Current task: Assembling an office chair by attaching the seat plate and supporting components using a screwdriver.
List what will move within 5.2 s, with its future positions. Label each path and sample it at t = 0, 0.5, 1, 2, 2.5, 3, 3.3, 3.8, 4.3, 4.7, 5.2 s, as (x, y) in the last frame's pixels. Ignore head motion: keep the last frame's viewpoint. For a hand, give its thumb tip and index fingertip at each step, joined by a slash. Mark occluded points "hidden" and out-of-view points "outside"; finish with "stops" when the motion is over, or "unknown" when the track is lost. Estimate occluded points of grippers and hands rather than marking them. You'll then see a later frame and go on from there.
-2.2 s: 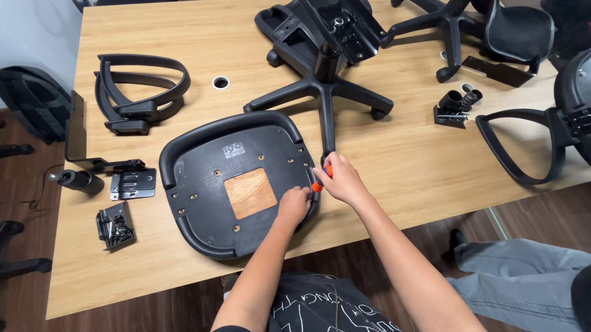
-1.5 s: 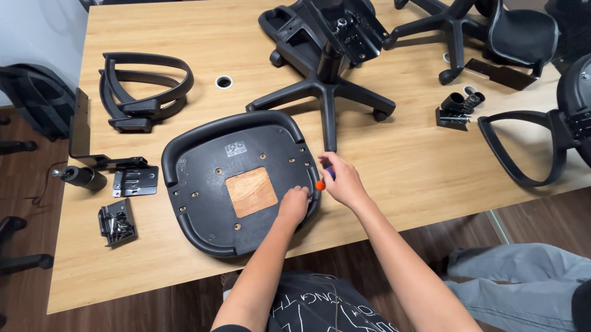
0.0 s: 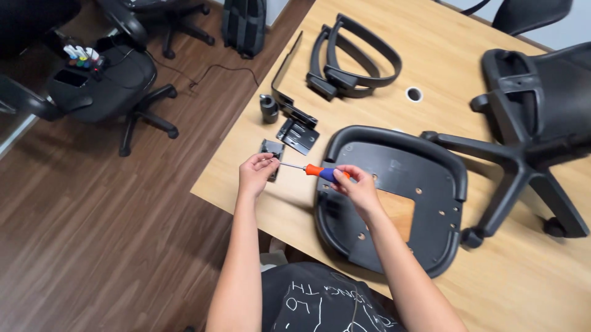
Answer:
orange and blue screwdriver: (316, 171) (316, 155) (372, 154) (446, 216) (452, 229) (491, 210) (494, 195) (455, 168) (417, 161) (416, 165) (416, 172)
black plastic seat shell: (392, 200) (392, 200) (392, 200) (379, 203) (385, 201) (398, 173) (393, 162) (390, 81) (377, 46) (383, 44) (390, 50)
left hand: (276, 163)/(272, 156) (264, 165)/(263, 157) (300, 135)/(298, 136) (315, 162)/(309, 165) (319, 155)/(318, 158) (323, 154)/(324, 135) (315, 162)/(317, 146) (343, 109)/(340, 92) (369, 81)/(370, 77) (374, 75)/(374, 74) (362, 98)/(361, 98)
right hand: (338, 172)/(336, 168) (337, 156)/(337, 154) (390, 165)/(379, 168) (436, 217)/(439, 229) (441, 227)/(440, 237) (468, 204)/(467, 209) (472, 187)/(469, 194) (444, 166)/(447, 174) (410, 160)/(413, 161) (407, 165)/(408, 167) (406, 171)/(406, 180)

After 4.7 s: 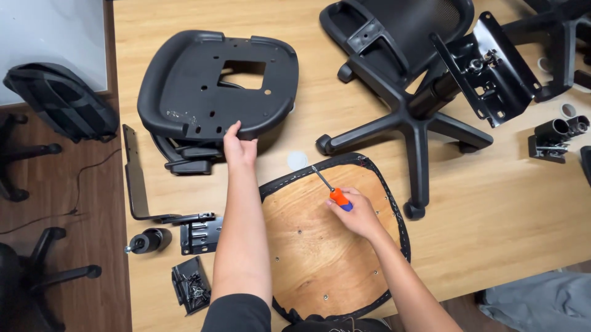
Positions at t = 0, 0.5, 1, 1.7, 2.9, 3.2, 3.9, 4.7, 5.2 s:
orange and blue screwdriver: (337, 196) (342, 198) (356, 216) (333, 235) (370, 239) (384, 213) (386, 191) (475, 202) (443, 238)
black seat cushion with plywood underside: (331, 240) (331, 240) (331, 240) (339, 241) (318, 235) (315, 235) (323, 240) (341, 231) (342, 269)
left hand: (238, 122)/(237, 116) (244, 149)/(243, 145) (264, 212)/(262, 204) (271, 268)/(265, 252) (249, 237)/(247, 239) (241, 242)/(235, 237) (232, 221)/(242, 224) (216, 234)/(221, 232) (266, 300)/(235, 275)
right hand: (329, 204)/(332, 199) (333, 206)/(338, 210) (348, 224)/(353, 229) (333, 246)/(336, 235) (369, 251)/(370, 240) (380, 221)/(386, 217) (381, 191)/(379, 203) (468, 199)/(450, 198) (423, 247)/(428, 244)

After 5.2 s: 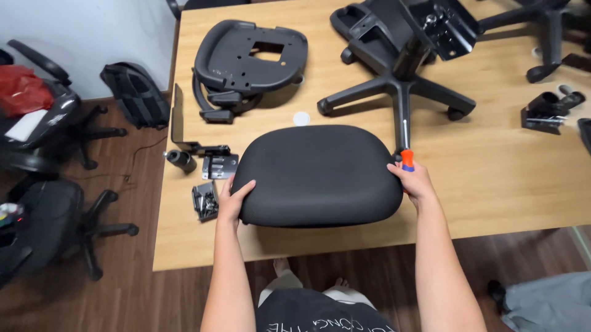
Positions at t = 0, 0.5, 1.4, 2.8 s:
orange and blue screwdriver: (407, 157) (389, 163) (317, 162) (324, 156)
left hand: (253, 183)/(235, 175) (280, 203)/(245, 189) (272, 164)/(264, 153) (329, 154)/(319, 150)
right hand: (390, 165)/(396, 164) (375, 178)/(385, 177) (314, 171)/(324, 162) (384, 152)/(399, 130)

